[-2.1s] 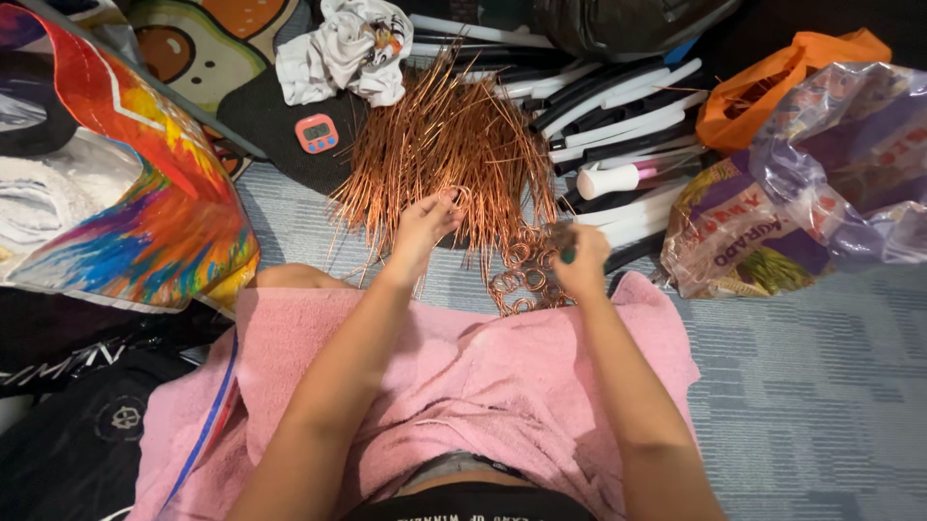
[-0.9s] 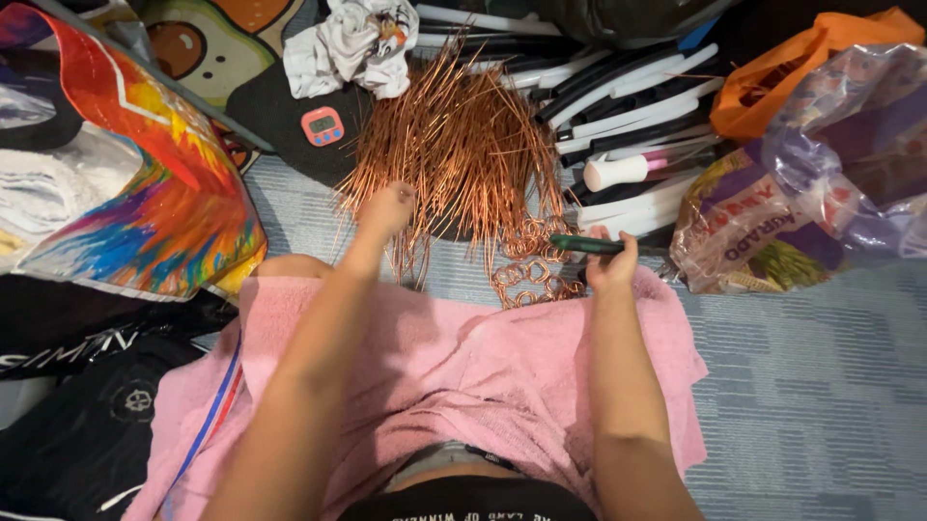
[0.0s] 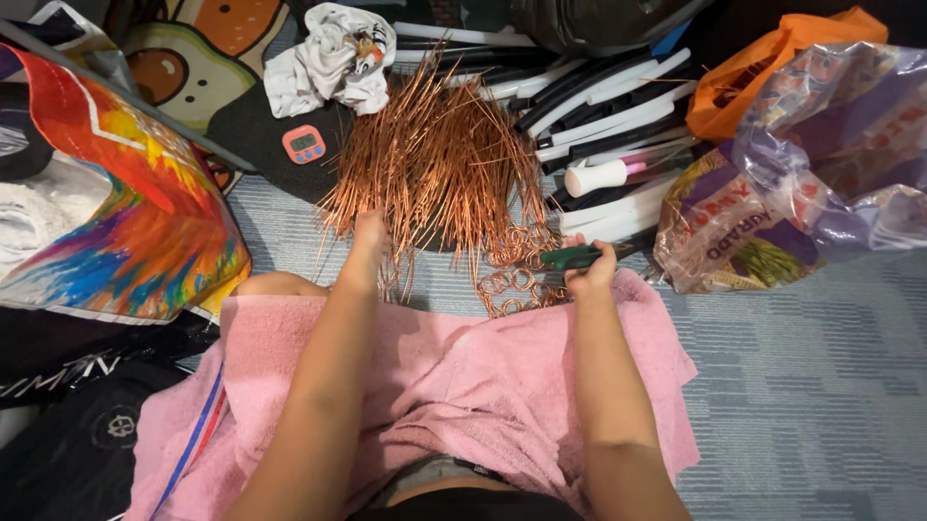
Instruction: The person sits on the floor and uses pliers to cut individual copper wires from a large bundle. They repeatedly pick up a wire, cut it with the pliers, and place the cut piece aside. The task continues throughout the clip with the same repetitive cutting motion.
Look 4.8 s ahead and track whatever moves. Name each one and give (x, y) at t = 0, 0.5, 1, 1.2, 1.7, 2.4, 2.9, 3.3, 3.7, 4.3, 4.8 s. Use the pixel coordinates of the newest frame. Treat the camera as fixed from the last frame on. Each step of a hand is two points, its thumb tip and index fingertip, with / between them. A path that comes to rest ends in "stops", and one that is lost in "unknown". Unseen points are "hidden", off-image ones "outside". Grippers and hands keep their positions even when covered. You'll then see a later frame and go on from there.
green-handled pliers: (568, 258) (569, 258) (590, 233) (568, 225) (570, 223) (568, 222) (568, 224) (564, 224) (529, 242) (442, 310) (433, 309)
single copper wire strand: hidden (435, 225) (449, 176) (460, 171) (480, 198) (480, 200) (481, 202) (478, 199) (447, 211) (393, 263) (408, 259)
left hand: (384, 208)/(379, 210) (427, 225)/(442, 214) (422, 203)/(419, 202) (426, 198)/(422, 198) (444, 215)/(439, 211) (447, 215)/(441, 211) (447, 217)/(442, 213) (437, 210)/(437, 211) (382, 190)/(401, 203) (365, 194)/(405, 208) (440, 205)/(450, 192)
right hand: (597, 239)/(582, 235) (599, 240)/(586, 236) (579, 223)/(604, 204) (563, 233)/(573, 211) (564, 234)/(578, 206) (561, 231)/(573, 209) (561, 231)/(573, 209) (545, 231)/(557, 225) (513, 253)/(518, 247) (425, 333)/(419, 328) (416, 335)/(415, 329)

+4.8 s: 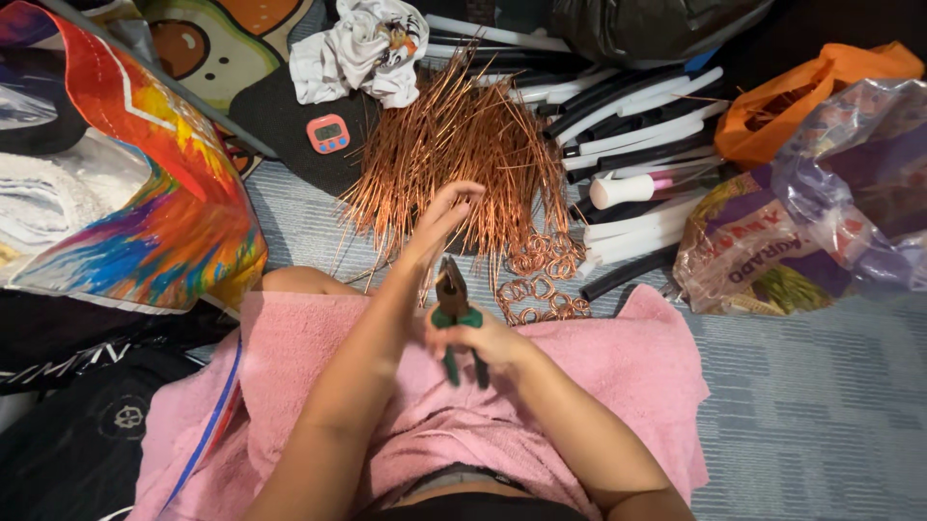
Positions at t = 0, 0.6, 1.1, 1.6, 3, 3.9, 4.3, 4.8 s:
green-handled pliers: (456, 314) (552, 253) (578, 228) (573, 223) (543, 259) (508, 289) (526, 279) (529, 258)
single copper wire strand: (432, 260) (456, 257) (508, 271) (508, 296) (497, 229) (504, 233) (506, 227) (481, 188)
left hand: (466, 206)/(476, 193) (452, 201)/(474, 210) (517, 249)/(541, 246) (521, 282)/(546, 267) (497, 236)/(490, 243) (499, 230)/(494, 247) (499, 226)/(496, 244) (469, 202)/(475, 203)
right hand: (439, 340)/(436, 334) (563, 249)/(561, 237) (587, 219)/(585, 210) (570, 220)/(582, 215) (534, 282)/(535, 274) (495, 307)/(492, 296) (504, 285)/(500, 275) (515, 279)/(527, 247)

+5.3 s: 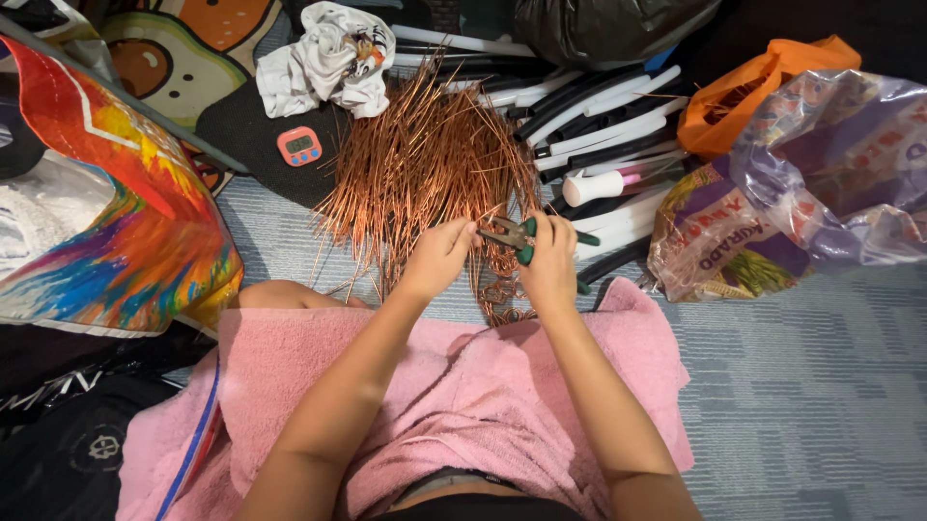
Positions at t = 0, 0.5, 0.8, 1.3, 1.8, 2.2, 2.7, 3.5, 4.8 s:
green-handled pliers: (527, 240) (513, 252) (522, 248) (552, 219) (543, 217) (530, 225) (547, 218) (520, 241) (519, 266)
single copper wire strand: (475, 227) (481, 216) (451, 215) (469, 254) (476, 254) (475, 236) (489, 232) (486, 222) (484, 247)
left hand: (470, 226)/(473, 241) (467, 222)/(467, 244) (446, 208)/(448, 232) (466, 228)/(473, 244) (474, 233)/(479, 248) (469, 224)/(475, 247) (507, 247)/(490, 260) (491, 248)/(468, 248) (474, 257)/(453, 262)
right hand: (526, 255)/(536, 211) (512, 261)/(520, 249) (528, 260)/(533, 235) (568, 205)/(557, 184) (554, 203)/(543, 186) (526, 228)/(538, 208) (549, 217)/(560, 198) (522, 265)/(520, 244) (506, 287)/(508, 279)

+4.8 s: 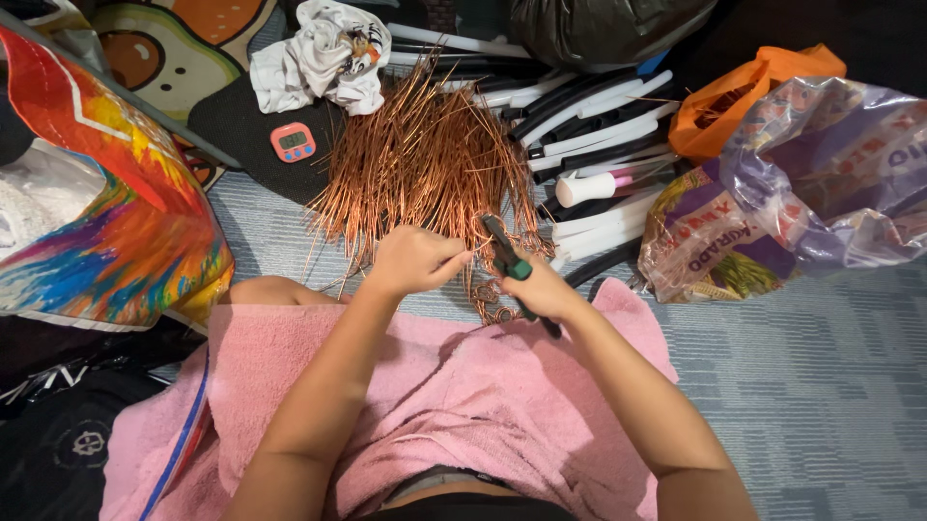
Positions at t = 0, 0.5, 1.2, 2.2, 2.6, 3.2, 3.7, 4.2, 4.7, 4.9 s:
green-handled pliers: (511, 266) (503, 297) (452, 326) (489, 278) (474, 295) (457, 305) (455, 298) (436, 313) (477, 290) (475, 289)
single copper wire strand: (477, 246) (458, 258) (447, 252) (459, 240) (433, 248) (441, 254) (449, 248) (425, 241) (445, 227) (455, 228)
left hand: (467, 255)/(446, 261) (438, 241)/(431, 246) (422, 230)/(441, 233) (445, 228)/(447, 199) (398, 212)/(425, 193) (408, 208)/(432, 202) (444, 229)/(454, 206) (414, 197)/(432, 191) (430, 211)/(428, 184) (443, 218)/(442, 191)
right hand: (498, 286)/(501, 278) (496, 322)/(485, 314) (468, 336)/(449, 337) (473, 288)/(476, 278) (465, 311)/(452, 303) (467, 310)/(439, 307) (467, 303)/(412, 299) (438, 341)/(404, 313) (470, 311)/(461, 294) (466, 307)/(459, 294)

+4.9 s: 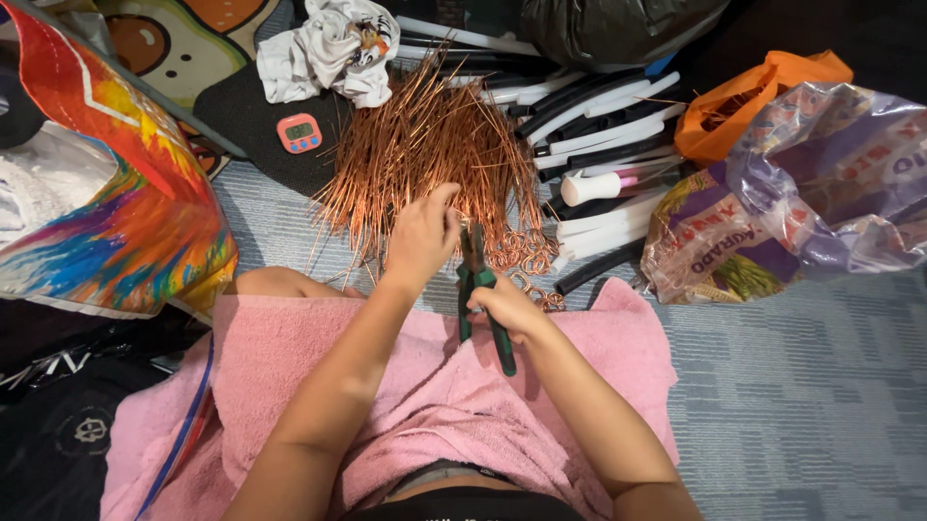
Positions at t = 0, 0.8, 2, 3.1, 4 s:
green-handled pliers: (479, 284) (475, 286) (458, 311) (465, 298) (477, 273)
single copper wire strand: (462, 221) (454, 235) (438, 261) (456, 244) (464, 230)
left hand: (451, 211)/(452, 184) (442, 242)/(452, 212) (383, 196)/(459, 190) (451, 232)/(456, 204) (459, 216)/(459, 198)
right hand: (470, 300)/(463, 288) (461, 298)/(456, 296) (462, 331)/(441, 327) (476, 315)/(420, 307) (466, 285)/(457, 272)

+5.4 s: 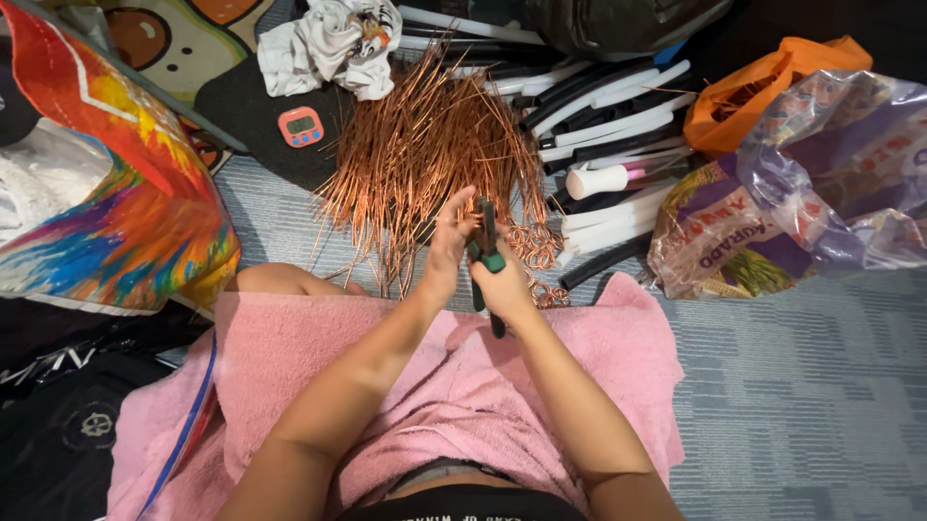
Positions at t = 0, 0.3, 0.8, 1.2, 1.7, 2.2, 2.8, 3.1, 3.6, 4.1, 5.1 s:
single copper wire strand: (472, 217) (475, 216) (476, 226) (467, 241) (491, 228) (490, 229) (490, 224) (485, 227) (477, 231) stops
left hand: (439, 227)/(473, 189) (438, 219)/(464, 183) (439, 205)/(489, 190) (457, 204)/(500, 200) (483, 226)/(502, 198) (497, 239)/(496, 191) (471, 242)/(472, 181) (461, 248)/(488, 205) (442, 235)/(490, 201) (434, 215)/(500, 202) (456, 208)/(497, 220)
right hand: (476, 265)/(477, 253) (475, 269)/(471, 245) (479, 265)/(483, 232) (481, 267)/(487, 241) (493, 279)/(483, 264) (491, 267)/(495, 231) (485, 262)/(490, 241) (478, 263)/(482, 240) (475, 271)/(479, 249) (477, 267)/(478, 240) (480, 272)/(484, 257)

